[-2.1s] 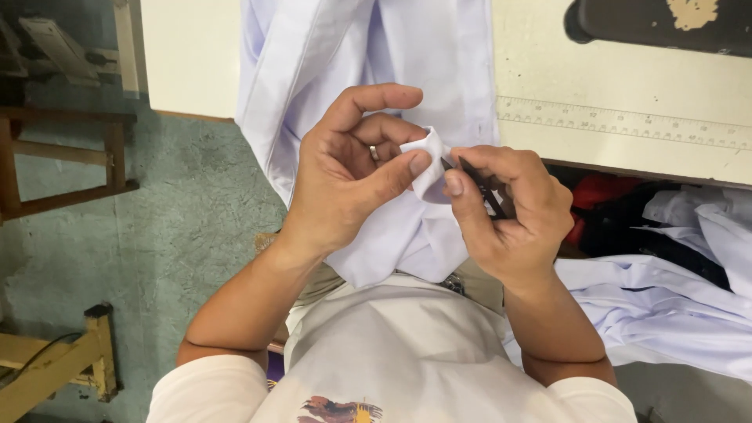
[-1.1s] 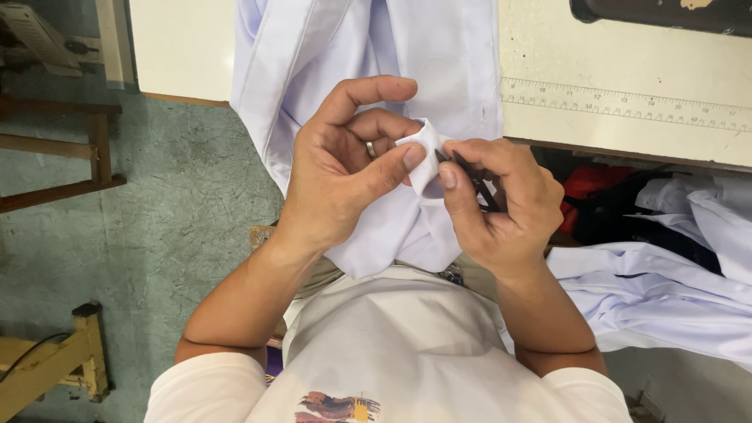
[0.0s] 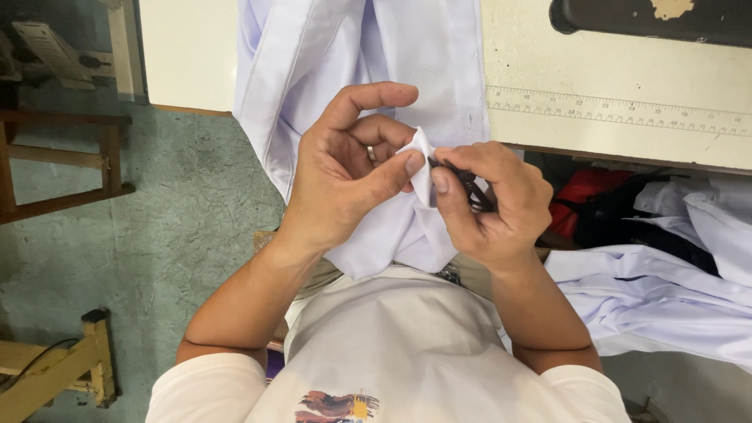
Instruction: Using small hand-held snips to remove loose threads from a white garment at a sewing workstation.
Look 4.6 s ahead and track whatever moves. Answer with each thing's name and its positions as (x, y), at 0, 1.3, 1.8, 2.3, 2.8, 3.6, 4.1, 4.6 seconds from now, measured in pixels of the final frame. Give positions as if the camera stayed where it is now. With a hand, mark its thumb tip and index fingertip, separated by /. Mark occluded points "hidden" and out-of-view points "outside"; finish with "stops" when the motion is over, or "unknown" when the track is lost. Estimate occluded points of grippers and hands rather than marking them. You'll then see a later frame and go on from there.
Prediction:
white shirt: (367, 115) (373, 119) (373, 122) (367, 124) (369, 132) stops
black thread snips: (468, 184) (478, 191) (478, 195) (526, 194) (496, 211) stops
left hand: (421, 158)/(410, 98) (431, 171)/(416, 102) (430, 174)/(416, 104) (443, 188)/(436, 120) (436, 186)/(426, 114) stops
right hand: (442, 168)/(449, 156) (452, 173)/(461, 164) (452, 179)/(460, 167) (500, 174)/(510, 157) (465, 193)/(476, 180) stops

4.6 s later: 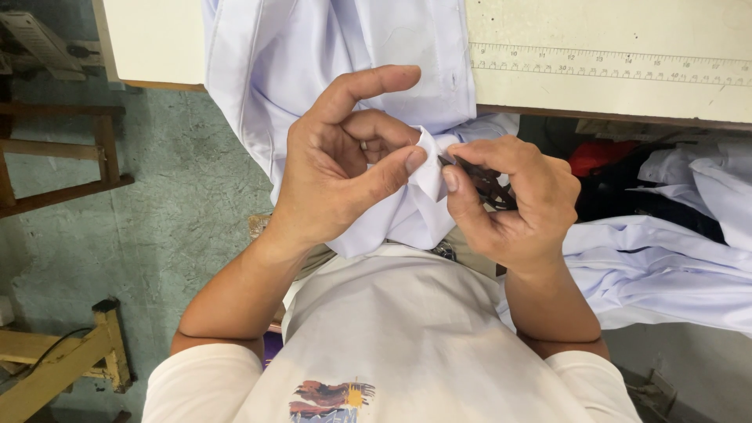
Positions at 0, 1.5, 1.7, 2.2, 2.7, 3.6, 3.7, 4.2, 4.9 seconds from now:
white shirt: (347, 100) (342, 107) (345, 105) (343, 108) (356, 98) (352, 95) (353, 93) (354, 86) (355, 92)
black thread snips: (483, 182) (494, 190) (480, 186) (495, 197) (548, 152) (502, 188) (502, 180) (533, 185) (513, 207)
left hand: (420, 153)/(409, 76) (424, 165)/(419, 95) (427, 167)/(421, 94) (430, 166)/(424, 94) (459, 179)/(463, 182) (430, 162)/(430, 166) (432, 165)/(433, 166) (467, 162)/(462, 172) (459, 162)/(459, 174)
right hand: (449, 164)/(462, 151) (466, 199)/(462, 169) (454, 193)/(457, 168) (470, 190)/(468, 187) (507, 146)/(503, 160) (456, 172)/(482, 176) (459, 173)/(473, 174) (519, 179)/(513, 155) (477, 189)/(493, 184)

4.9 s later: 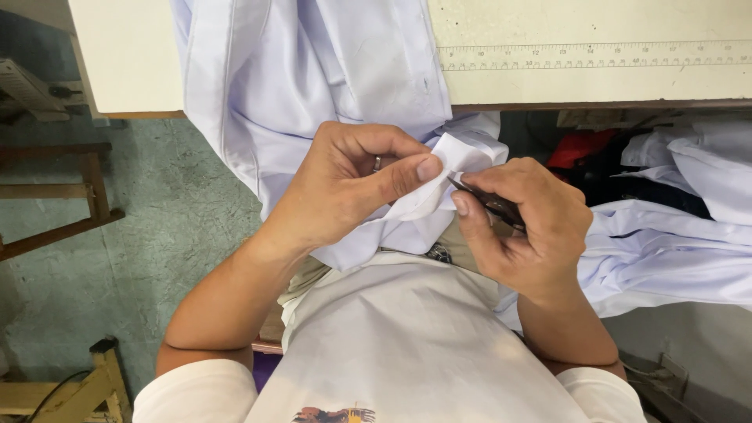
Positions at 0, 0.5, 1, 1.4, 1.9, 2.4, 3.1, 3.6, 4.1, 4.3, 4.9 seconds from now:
white shirt: (329, 108) (329, 107) (325, 98) (329, 79) (333, 93) (318, 87) (430, 31) (341, 61) (366, 62) (360, 63) (332, 78)
black thread snips: (491, 203) (487, 200) (532, 190) outside stops
left hand: (436, 165)/(437, 177) (436, 165)/(437, 179) (435, 153)/(437, 161) (456, 134)/(446, 137) (468, 178)/(466, 174) (452, 139)/(450, 132) outside (392, 140)/(405, 128) (489, 103)/(492, 107) (485, 112)/(447, 155) (453, 110)/(454, 153)
right hand: (458, 190)/(472, 183) (453, 188)/(468, 186) (491, 176)/(497, 170) (557, 76)/(554, 94) (482, 164)/(489, 171) (465, 134)/(465, 131) outside (529, 30)/(521, 29) (533, 112)/(547, 96) (505, 99)/(518, 103) (464, 160)/(516, 116)

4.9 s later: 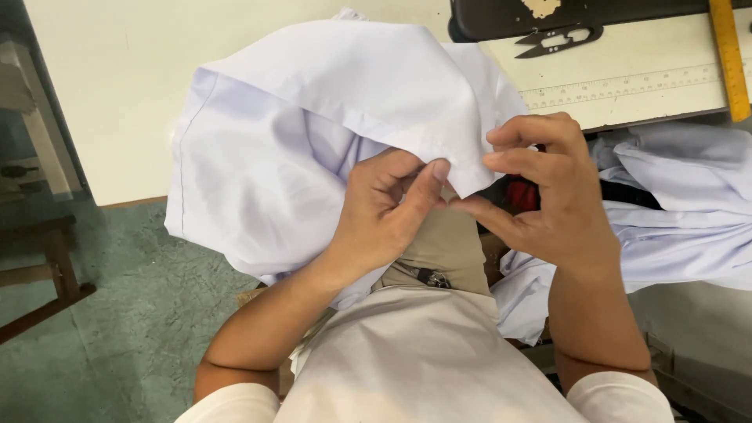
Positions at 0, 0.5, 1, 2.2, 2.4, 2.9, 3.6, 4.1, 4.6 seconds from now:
white shirt: (329, 147) (329, 144) (329, 156) (349, 160) (345, 166) (360, 175) (352, 137) (358, 146) (339, 154)
left hand: (445, 165)/(448, 198) (469, 138)/(468, 104) (461, 142)/(457, 130) (483, 92)/(456, 135) (483, 101)/(451, 141) (488, 99)/(465, 123) (452, 187)/(453, 184) (450, 184)/(457, 195) (518, 161)/(514, 69)
right hand: (456, 199)/(498, 161) (501, 140)/(500, 118) (491, 123)/(489, 122) (536, 120)/(534, 91) (503, 120)/(502, 119) (535, 110)/(527, 65) (496, 160)/(495, 176) (455, 179)/(470, 162) (529, 138)/(515, 118)

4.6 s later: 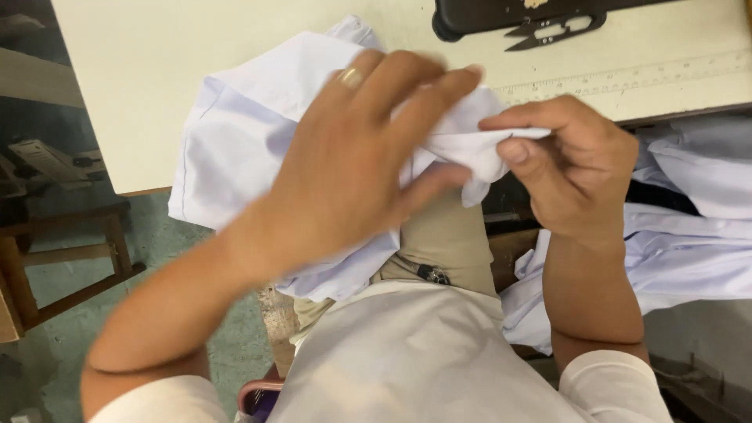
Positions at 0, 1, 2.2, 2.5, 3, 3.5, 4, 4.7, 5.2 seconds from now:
white shirt: (317, 153) (344, 176) (419, 317) (369, 260) (361, 227) (349, 222) (353, 249) (344, 230) (372, 206)
left hand: (478, 164)/(472, 71) (462, 83)/(387, 117) outside/(208, 422) (319, 318)/(325, 276) (451, 222)/(443, 226) (478, 249)/(469, 205) (466, 239)/(464, 242) (456, 218)/(450, 216) (435, 120)/(424, 123)
right hand: (505, 141)/(496, 119) (479, 111)/(480, 117) unknown

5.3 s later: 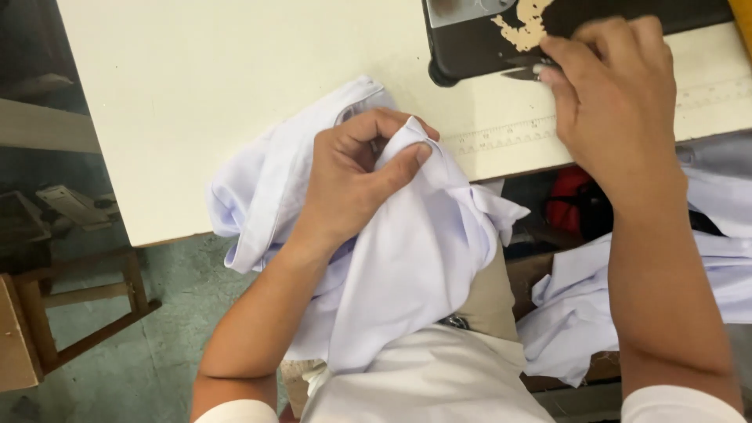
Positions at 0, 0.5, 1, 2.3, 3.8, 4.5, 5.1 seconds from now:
white shirt: (370, 229) (358, 218) (356, 216) (361, 235) (329, 223) (339, 227) (339, 217)
black thread snips: (543, 72) (470, 150) (472, 138) (483, 180) (461, 243) (479, 248) (475, 246)
left hand: (427, 149)/(418, 149) (418, 149)/(410, 148) (421, 153)/(408, 162) (421, 181)/(422, 171) (418, 247)/(419, 248) (437, 236)/(433, 225) (435, 244)/(435, 233)
right hand: (553, 69)/(548, 38) (432, 169)/(446, 141) (444, 140)/(455, 148) (438, 192)/(442, 157) (438, 245)/(443, 233) (459, 243)/(464, 232) (451, 243)/(463, 246)

